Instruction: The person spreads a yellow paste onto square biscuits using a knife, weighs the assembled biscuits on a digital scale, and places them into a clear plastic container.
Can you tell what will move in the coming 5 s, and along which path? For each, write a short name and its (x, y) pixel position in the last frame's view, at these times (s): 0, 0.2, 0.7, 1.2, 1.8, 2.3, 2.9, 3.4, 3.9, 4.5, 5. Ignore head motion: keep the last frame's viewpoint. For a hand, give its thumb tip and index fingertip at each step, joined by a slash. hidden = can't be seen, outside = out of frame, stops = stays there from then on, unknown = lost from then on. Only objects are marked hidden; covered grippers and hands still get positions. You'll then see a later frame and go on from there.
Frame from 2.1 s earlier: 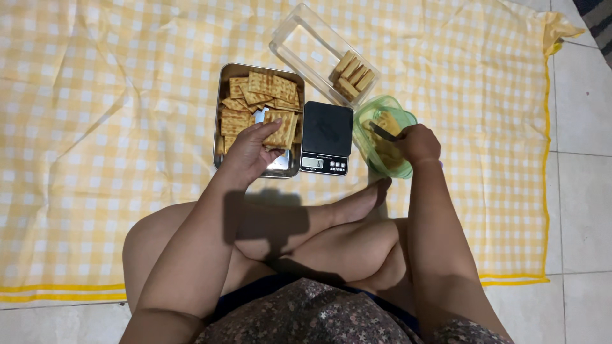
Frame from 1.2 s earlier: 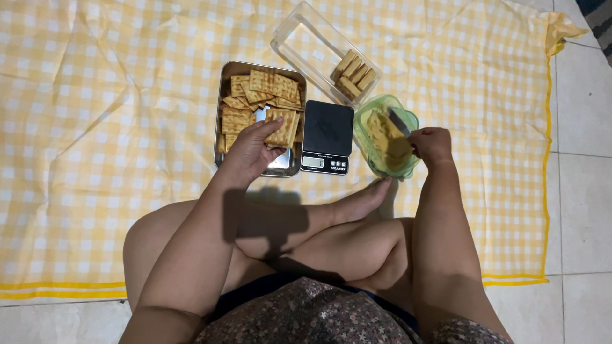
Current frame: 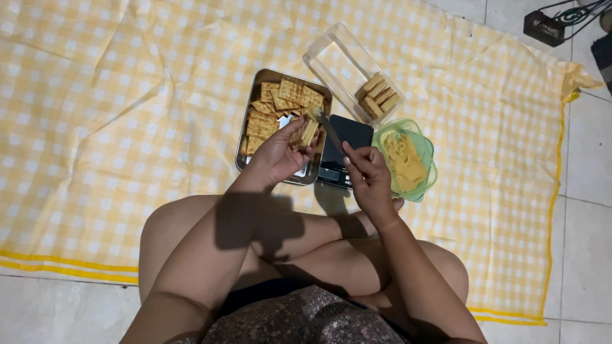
square biscuit sandwich with yellow filling: (305, 131) (304, 132) (304, 131) (320, 139) (319, 142) (318, 144) (320, 150) (322, 156) (318, 160) stops
knife with purple handle: (342, 151) (345, 149) (400, 142) (402, 162) (406, 194) stops
left hand: (307, 117)/(311, 122) (306, 120)/(310, 123) (303, 118)/(307, 119) (320, 127)/(322, 125) (318, 130)/(319, 130) (318, 131)/(322, 130) (321, 138)/(325, 133) (324, 145)/(331, 140) (321, 152)/(332, 144) stops
right hand: (347, 160)/(347, 143) (346, 158)/(347, 142) (403, 156)/(400, 141) (366, 159)/(369, 132) (353, 166)/(333, 145) (360, 161)/(333, 141) (359, 161)/(336, 144) (361, 163)/(345, 147) (346, 171)/(337, 152) (354, 168)/(342, 150) (340, 182)/(339, 139)

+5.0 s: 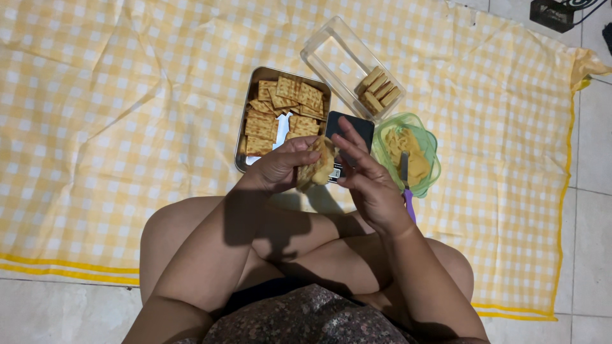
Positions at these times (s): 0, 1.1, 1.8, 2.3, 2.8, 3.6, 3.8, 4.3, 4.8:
square biscuit sandwich with yellow filling: (317, 162) (314, 159) (318, 153) (318, 150) (317, 147) (318, 141) stops
left hand: (319, 154)/(333, 144) (316, 150)/(329, 144) (324, 137)/(325, 144) (322, 136)/(322, 143) (320, 132)/(324, 136) (316, 131)/(321, 140) (321, 132)/(321, 136) stops
right hand: (337, 180)/(334, 136) (337, 171)/(324, 143) (347, 156)/(330, 137) (340, 162)/(317, 142) (326, 169)/(308, 152) (325, 170)/(319, 147) (336, 173)/(333, 144) (324, 171)/(336, 129) (328, 174)/(327, 143)

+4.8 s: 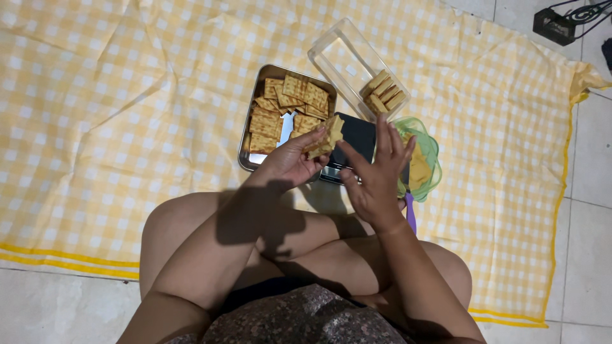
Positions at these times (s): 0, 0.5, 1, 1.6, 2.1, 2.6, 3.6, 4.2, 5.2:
right hand: (337, 173)/(336, 142) (342, 166)/(341, 138) (341, 168)/(333, 139) (348, 165)/(342, 138) (330, 170)/(339, 131) (322, 176)/(323, 142) (365, 160)/(358, 123) (316, 180)/(327, 134) (364, 161)/(364, 127)

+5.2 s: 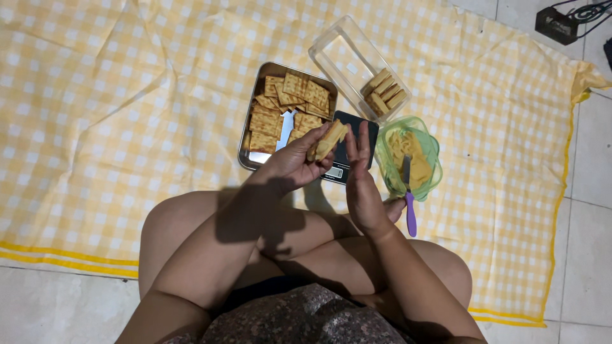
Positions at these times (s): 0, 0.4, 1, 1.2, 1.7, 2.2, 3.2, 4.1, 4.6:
square biscuit sandwich with yellow filling: (327, 140) (318, 148) (322, 165) (328, 149) (327, 141) (322, 137) (327, 145) (324, 143) (331, 139)
left hand: (328, 125)/(336, 134) (322, 128)/(335, 138) (325, 153)/(342, 147) (331, 134)/(340, 135) (329, 128)/(338, 132) (325, 125)/(330, 130) (330, 131)/(334, 136) (327, 129)/(333, 136) (329, 132)/(330, 143)
right hand: (364, 160)/(365, 125) (336, 185)/(327, 148) (342, 214)/(348, 162) (335, 185)/(344, 147) (319, 186)/(334, 141) (325, 184)/(323, 150) (365, 162)/(341, 142) (343, 174)/(322, 145) (384, 147)/(387, 112)

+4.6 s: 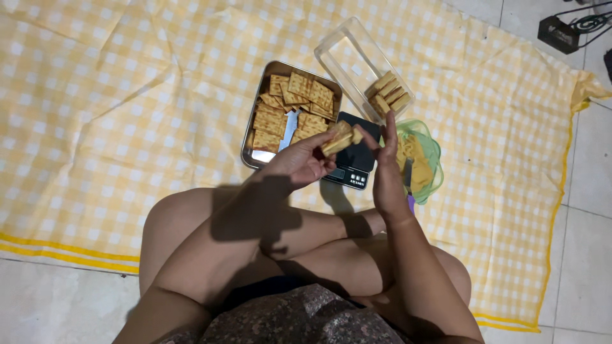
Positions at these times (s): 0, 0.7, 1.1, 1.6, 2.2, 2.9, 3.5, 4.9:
square biscuit sandwich with yellow filling: (337, 139) (326, 138) (326, 137) (329, 138) (330, 139) (324, 145) (324, 140) (334, 141)
right hand: (392, 148)/(394, 113) (332, 166)/(338, 129) (321, 172)/(324, 139) (340, 172)/(323, 141) (361, 155)/(372, 115) (335, 166)/(330, 137) (401, 151)/(387, 112) (389, 164)/(397, 156)

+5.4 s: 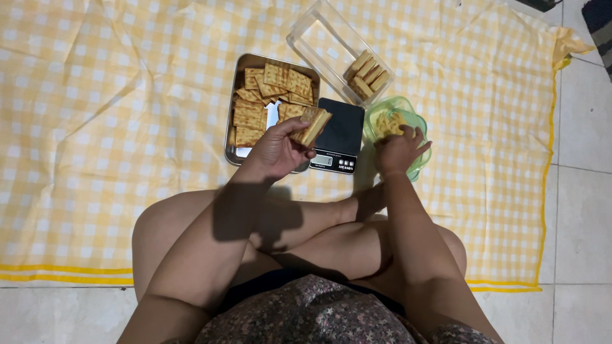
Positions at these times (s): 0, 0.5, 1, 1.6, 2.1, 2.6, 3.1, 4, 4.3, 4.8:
square biscuit sandwich with yellow filling: (311, 127) (314, 125) (332, 128) (332, 129) (320, 132) (314, 129) (308, 120) (305, 119) (308, 122) (301, 118)
left hand: (308, 126)/(309, 122) (312, 121)/(312, 120) (330, 144)/(324, 123) (331, 141)/(327, 121) (318, 126)/(324, 122) (314, 121)/(321, 122) (307, 113)/(314, 116) (302, 111)/(311, 112) (306, 113)/(310, 114) (301, 108)/(302, 112)
right hand: (380, 140)/(384, 142) (377, 122)/(381, 118) (335, 139)/(359, 94) (336, 139)/(372, 88) (340, 140)/(343, 100) (332, 149)/(328, 113) (317, 158)/(310, 127) (318, 150)/(317, 119) (328, 143)/(325, 111) (297, 161)/(304, 124)

